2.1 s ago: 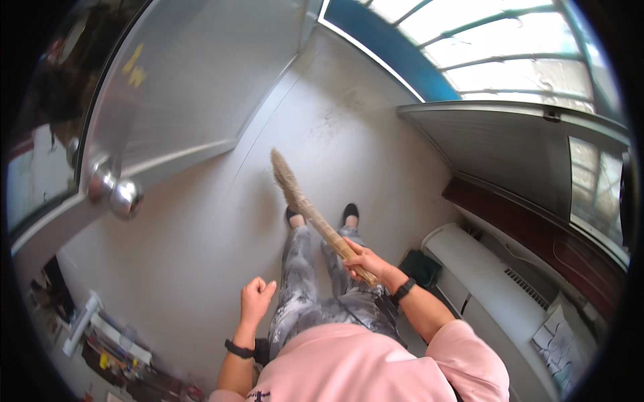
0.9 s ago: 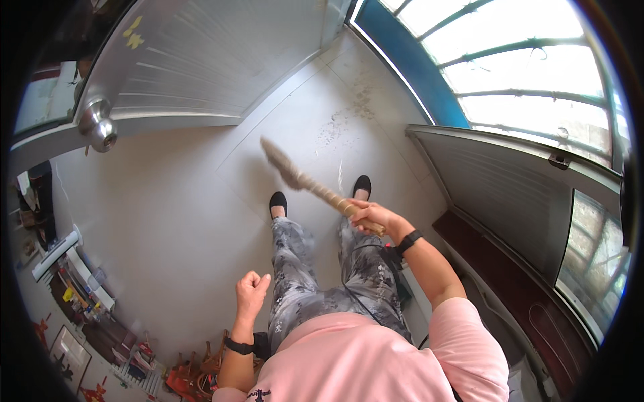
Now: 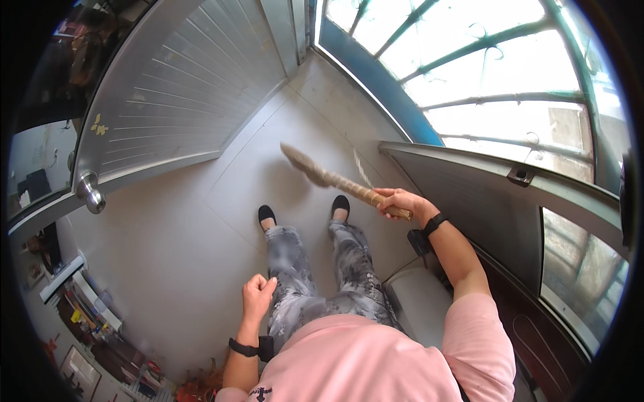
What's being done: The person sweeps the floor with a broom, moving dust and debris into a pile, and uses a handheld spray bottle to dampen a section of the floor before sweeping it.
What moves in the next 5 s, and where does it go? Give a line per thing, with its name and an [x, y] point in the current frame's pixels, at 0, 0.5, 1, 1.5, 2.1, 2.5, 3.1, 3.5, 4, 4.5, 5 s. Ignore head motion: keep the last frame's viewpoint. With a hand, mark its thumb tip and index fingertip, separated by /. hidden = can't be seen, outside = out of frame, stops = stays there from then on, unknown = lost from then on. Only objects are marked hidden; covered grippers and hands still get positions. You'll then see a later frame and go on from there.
short straw broom: [336, 180] [351, 100] [234, 202] [334, 80] [338, 92] [329, 91] [329, 41] [322, 45] [323, 60] [326, 67] [328, 92]
left hand: [273, 279]/[262, 292] [223, 278]/[212, 290] [206, 275]/[196, 287] [238, 251]/[226, 265] [239, 219]/[224, 232] [220, 200]/[203, 206] [228, 198]/[212, 209] unknown
right hand: [382, 206]/[375, 188] [369, 150]/[375, 133] [254, 208]/[252, 208] [351, 123]/[360, 110] [351, 142]/[360, 127] [354, 122]/[356, 117] [342, 50]/[350, 53] [335, 52]/[341, 55] [340, 63]/[341, 69] [349, 70]/[346, 76] [307, 141]/[326, 125]

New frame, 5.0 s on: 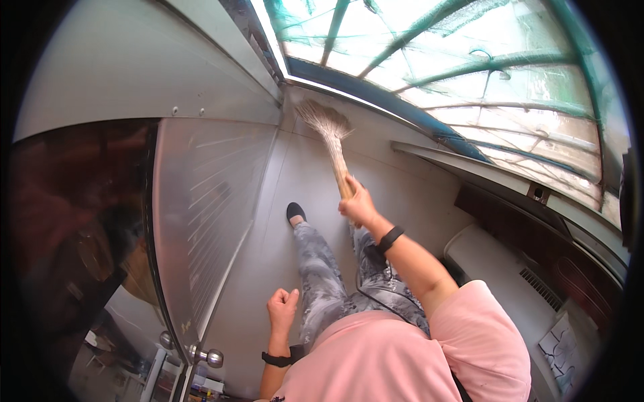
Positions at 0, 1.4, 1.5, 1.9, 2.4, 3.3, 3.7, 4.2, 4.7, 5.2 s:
short straw broom: [333, 145] [310, 124] [313, 116] [312, 95] [307, 116] [342, 170] [349, 159] [328, 132] [329, 145] [333, 127]
left hand: [295, 291]/[287, 305] [279, 295]/[270, 307] [280, 295]/[271, 307] [282, 294]/[274, 306] [284, 292]/[275, 305] [284, 295]/[275, 308] [285, 296]/[276, 309] [282, 300]/[273, 312] stops
right hand: [340, 203]/[347, 176] [315, 156]/[318, 137] [321, 138]/[317, 123] [325, 86]/[327, 90] [324, 127]/[322, 127] [354, 220]/[361, 196] [343, 215]/[356, 191] [333, 191]/[342, 164] [327, 192]/[337, 169] [330, 169]/[339, 146]

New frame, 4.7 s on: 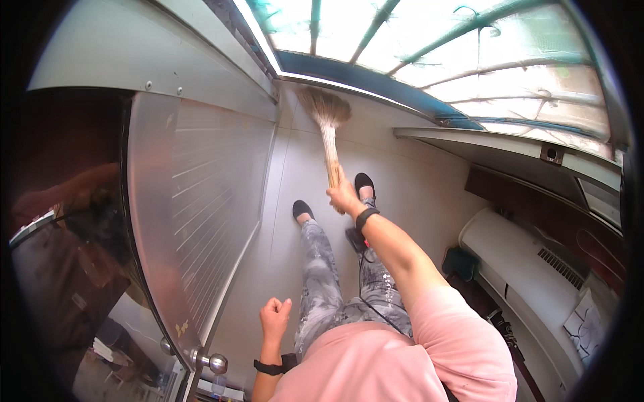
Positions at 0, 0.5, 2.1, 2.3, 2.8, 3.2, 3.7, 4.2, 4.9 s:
short straw broom: [328, 135] [330, 115] [344, 156] [366, 154] [303, 136] [288, 128] [317, 147] [298, 122] [307, 116]
left hand: [287, 298]/[278, 311] [288, 300]/[280, 313] [303, 287]/[294, 302] [311, 285]/[302, 299] [278, 303]/[270, 316] [273, 303]/[266, 316] [282, 299]/[273, 312] stops
right hand: [330, 183]/[339, 158] [331, 158]/[339, 134] [375, 202]/[371, 191] [361, 208]/[367, 187] [271, 168]/[295, 157] [260, 168]/[279, 153] [307, 200]/[322, 175] [297, 173]/[305, 151] [301, 159]/[306, 141]

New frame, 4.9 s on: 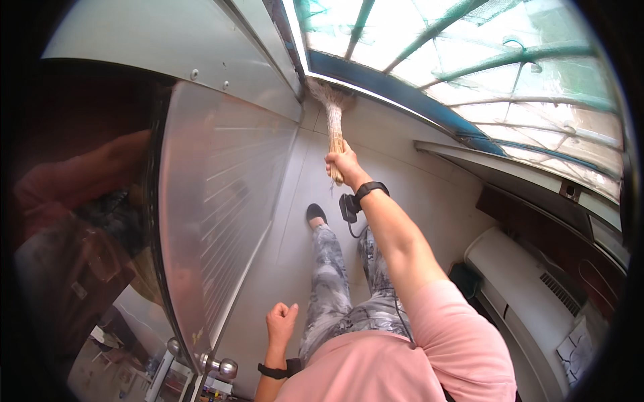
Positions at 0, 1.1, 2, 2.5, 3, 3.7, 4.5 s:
short straw broom: [334, 123] [348, 140] [368, 105] [392, 79] [346, 88] [319, 73] [307, 68]
teal barred metal gate with green netting: [493, 68] [493, 68] [518, 24] [530, 45] [511, 30] stops
left hand: [294, 306]/[286, 318] [328, 279]/[323, 297] outside [474, 42]/[468, 21] [290, 247]/[290, 241] [313, 245]/[312, 238] [316, 255]/[316, 250]
right hand: [325, 166]/[330, 148] [371, 149]/[373, 151] [427, 133]/[419, 136] [426, 116]/[413, 98] [380, 105]/[370, 100] [352, 97]/[346, 86] [306, 83]/[312, 83]

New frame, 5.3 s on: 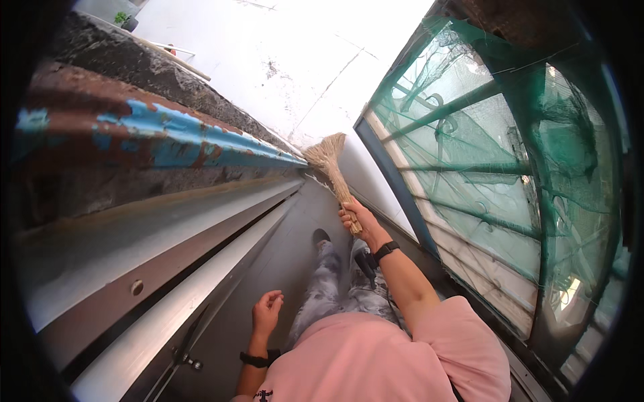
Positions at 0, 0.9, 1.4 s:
short straw broom: [334, 176] [366, 275] [357, 300]
left hand: [278, 298]/[278, 293] [251, 315]/[249, 316] [155, 337]/[144, 334]
right hand: [341, 208]/[344, 194] [371, 313]/[377, 292] [365, 333]/[370, 316]

